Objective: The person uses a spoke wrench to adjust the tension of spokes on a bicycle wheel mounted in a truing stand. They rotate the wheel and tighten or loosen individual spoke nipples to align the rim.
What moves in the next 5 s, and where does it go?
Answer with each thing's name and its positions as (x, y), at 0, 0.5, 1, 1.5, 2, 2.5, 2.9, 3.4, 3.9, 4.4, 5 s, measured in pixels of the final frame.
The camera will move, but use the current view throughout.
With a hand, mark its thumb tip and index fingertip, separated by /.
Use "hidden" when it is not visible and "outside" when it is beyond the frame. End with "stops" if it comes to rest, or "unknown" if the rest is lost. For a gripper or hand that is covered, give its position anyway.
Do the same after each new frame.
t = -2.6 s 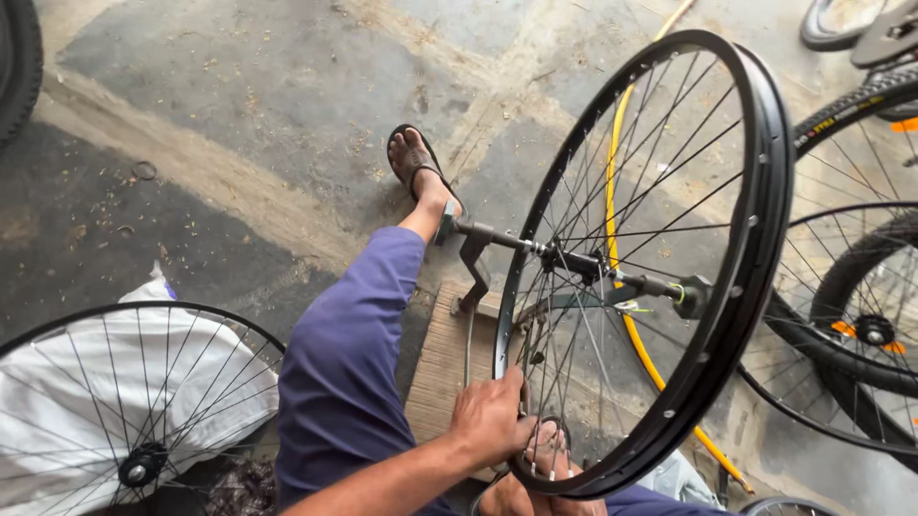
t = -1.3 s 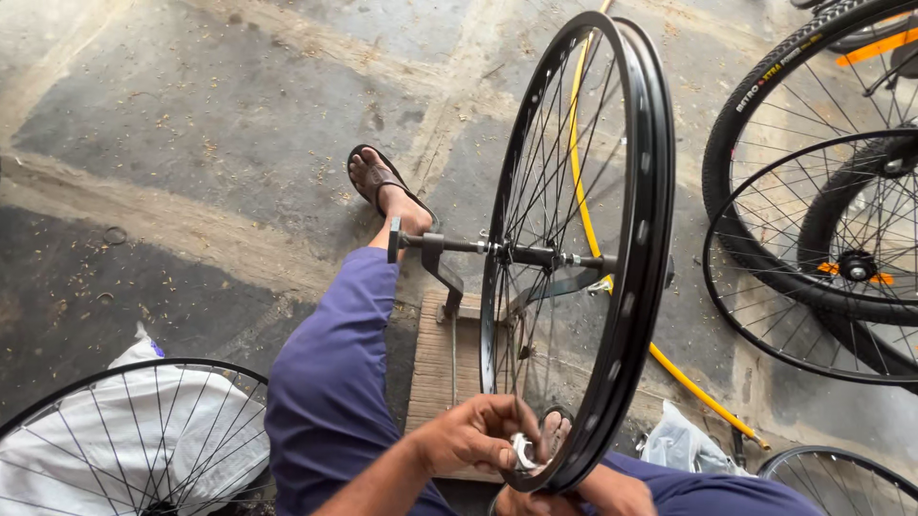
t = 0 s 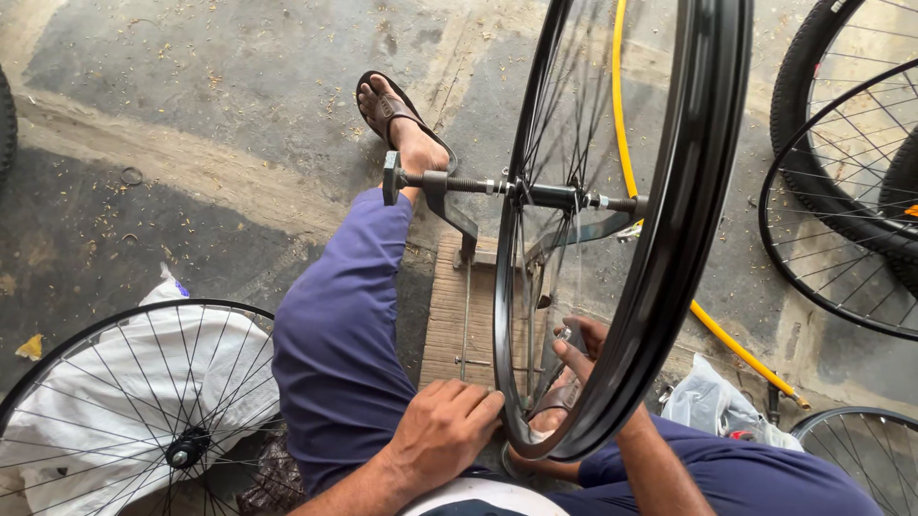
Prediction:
black spoked bicycle wheel without tire: (554, 196) (550, 193) (549, 193) (548, 195) (547, 192) (545, 192) (547, 188) (547, 186) (550, 184) (592, 174) (614, 174)
small round metal spoke wrench: (561, 333) (561, 330) (557, 332) (551, 334) (548, 335) (544, 335) (543, 334) (543, 332) (545, 334) (542, 342) (554, 347)
left hand: (492, 425)/(495, 401) (449, 347)/(440, 366) (455, 361)/(452, 367) (453, 354)/(450, 375) (447, 360)/(443, 364) (433, 378)/(441, 349) (499, 475)/(481, 429) (487, 428)/(490, 410) (490, 437)/(494, 410) (522, 315)/(528, 305) (555, 361)/(564, 335)
right hand: (558, 345)/(567, 321) (562, 341)/(569, 312) (548, 346)/(553, 321) (546, 347)/(555, 321) (542, 347)/(551, 321) (538, 347)/(544, 324) (536, 347)/(544, 321) (537, 347)/(547, 322) (542, 344)/(548, 317) (543, 355)/(541, 325) (566, 388)/(567, 371)

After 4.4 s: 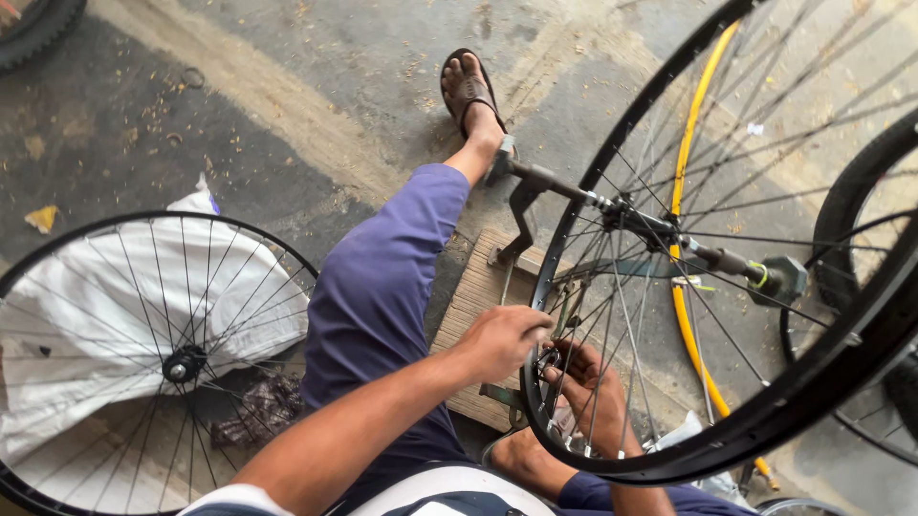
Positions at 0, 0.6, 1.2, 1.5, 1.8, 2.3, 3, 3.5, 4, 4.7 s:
black spoked bicycle wheel without tire: (645, 225) (663, 230) stops
small round metal spoke wrench: (549, 360) (558, 367) (569, 394) (568, 398) (574, 409) (567, 399) (567, 377) (552, 375) (553, 399) (586, 372)
left hand: (545, 331)/(551, 324) (561, 380)/(574, 360) (567, 406)/(580, 392) (576, 422)/(567, 394) (590, 429)/(598, 401) (565, 423)/(573, 398) (583, 334)/(578, 306) (582, 335)/(576, 302) (582, 344)/(580, 331) (573, 335)/(571, 292)
right hand: (548, 372)/(552, 344) (559, 408)/(564, 393) (567, 445)/(579, 428) (574, 451)/(584, 436) (579, 459)/(594, 441) (592, 416)/(591, 385) (569, 389)/(567, 363) (546, 381)/(548, 365) (567, 405)/(543, 384) (585, 382)/(590, 363)

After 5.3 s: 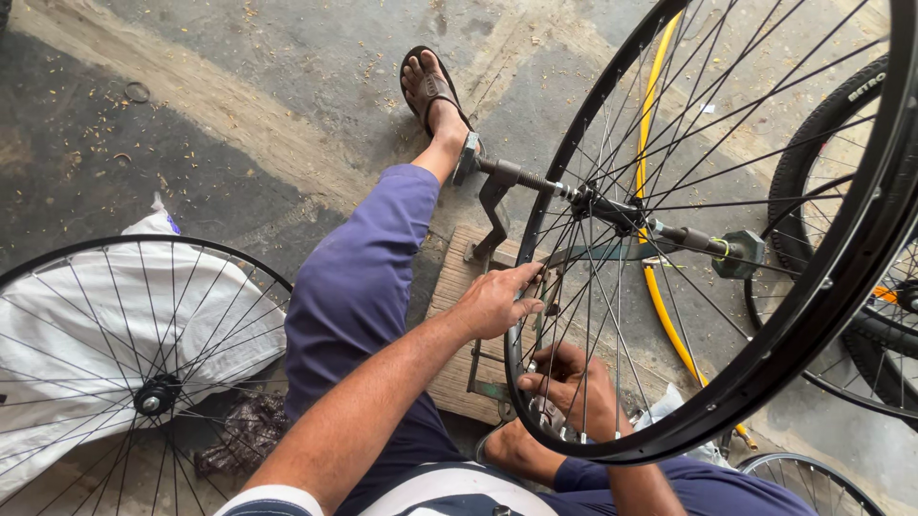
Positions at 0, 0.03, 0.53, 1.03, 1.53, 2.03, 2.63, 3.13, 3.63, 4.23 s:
black spoked bicycle wheel without tire: (614, 211) (614, 211) (608, 211) (610, 205) (610, 210) (611, 211) (571, 211) (569, 209) (583, 207) (617, 212)
small round metal spoke wrench: (531, 368) (531, 368) (524, 371) (534, 388) (527, 381) (553, 365) (504, 341) (507, 363) (514, 367) (536, 383)
left hand: (541, 305)/(540, 266) (541, 305)/(541, 267) (538, 304)/(537, 263) (544, 318)/(540, 284) (546, 322)/(537, 279) (543, 309)/(535, 279) (510, 327)/(513, 320) (503, 369)/(506, 344) (522, 356)/(503, 344) (540, 363)/(513, 363)
right hand: (529, 380)/(535, 361) (528, 380)/(535, 361) (504, 375)/(529, 371) (542, 391)/(526, 350) (516, 394)/(538, 379) (554, 373)/(546, 355) (494, 350)/(511, 335) (507, 369)/(520, 340) (518, 401)/(527, 369) (536, 416)/(534, 393)

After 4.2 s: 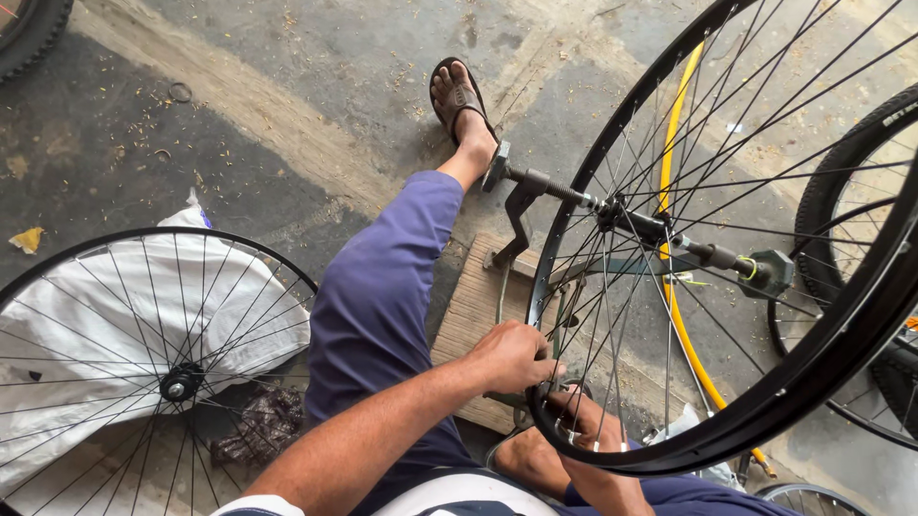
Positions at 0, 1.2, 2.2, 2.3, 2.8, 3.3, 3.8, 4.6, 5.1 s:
black spoked bicycle wheel without tire: (643, 225) (608, 220) (606, 228) (605, 229) (604, 227) (604, 227) (625, 228) (641, 225) (651, 226)
small round metal spoke wrench: (554, 390) (540, 371) (559, 363) (562, 361) (569, 366) (547, 397) (549, 399) (560, 361) (553, 365)
left hand: (559, 370)/(532, 369) (547, 365)/(534, 353) (501, 446)/(509, 420) (500, 446)/(506, 421) (502, 448)/(513, 420) (505, 445)/(511, 420) (547, 480)/(544, 445) (566, 336)/(549, 291) (572, 342)/(561, 303)
right hand: (553, 422)/(552, 399) (548, 379)/(558, 360) (565, 368)/(559, 345) (569, 368)/(564, 345) (579, 375)/(570, 349) (539, 395)/(534, 394) (556, 377)/(549, 387) (560, 363)/(556, 346) (555, 368)/(556, 350)

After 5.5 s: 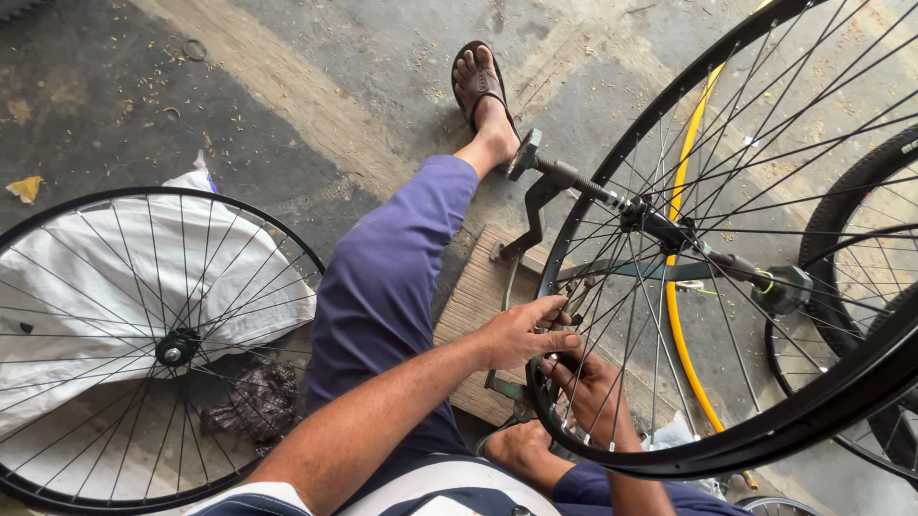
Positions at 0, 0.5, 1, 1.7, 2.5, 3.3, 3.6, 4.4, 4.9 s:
black spoked bicycle wheel without tire: (661, 228) (661, 227) (662, 225) (662, 226) (663, 227) (661, 227) (660, 228) (617, 230) (625, 229)
small round metal spoke wrench: (549, 360) (547, 363) (554, 369) (560, 364) (555, 363) (548, 357) (541, 358) (541, 361) (531, 368)
left hand: (574, 340)/(562, 301) (577, 341)/(564, 302) (564, 339)/(565, 331) (560, 381)/(549, 350) (570, 355)/(560, 327) (569, 354)/(563, 322) (569, 346)/(566, 296) (532, 300)/(523, 266) (510, 471)/(521, 439)
right hand: (545, 362)/(542, 353) (550, 377)/(558, 371) (556, 373)/(556, 352) (571, 361)/(563, 353) (556, 366)/(559, 347) (538, 356)/(549, 348) (545, 361)/(552, 349) (545, 363)/(546, 345) (538, 370)/(532, 355)

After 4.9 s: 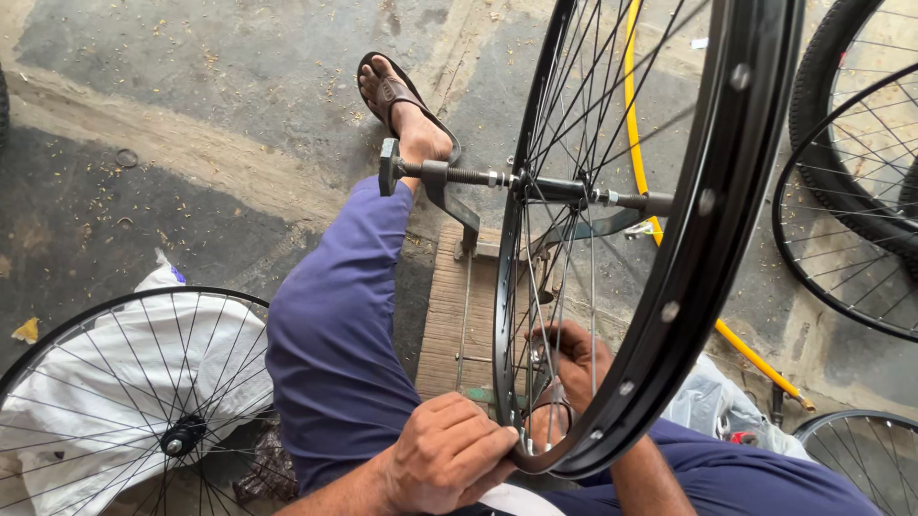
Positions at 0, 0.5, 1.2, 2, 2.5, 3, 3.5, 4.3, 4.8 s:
black spoked bicycle wheel without tire: (559, 189) (561, 191) (558, 190) (564, 189) (593, 181) (607, 176) (601, 179) (564, 192) (563, 194)
small round metal spoke wrench: (538, 348) (517, 354) (510, 368) (536, 328) (544, 342) (548, 346) (547, 350) (561, 317) (554, 323)
left hand: (513, 467)/(511, 433) (517, 466)/(512, 437) (542, 478)/(527, 445) (491, 371)/(493, 378) (535, 318)/(535, 303) (548, 329)/(543, 320) (547, 347)/(529, 328) (525, 462)/(521, 434) (530, 472)/(520, 443)
right hand: (545, 348)/(535, 335) (527, 352)/(518, 339) (521, 385)/(497, 358) (530, 344)/(534, 320) (548, 351)/(545, 327) (553, 355)/(549, 328) (552, 356)/(548, 333) (560, 318)/(563, 310) (554, 322)/(556, 313)

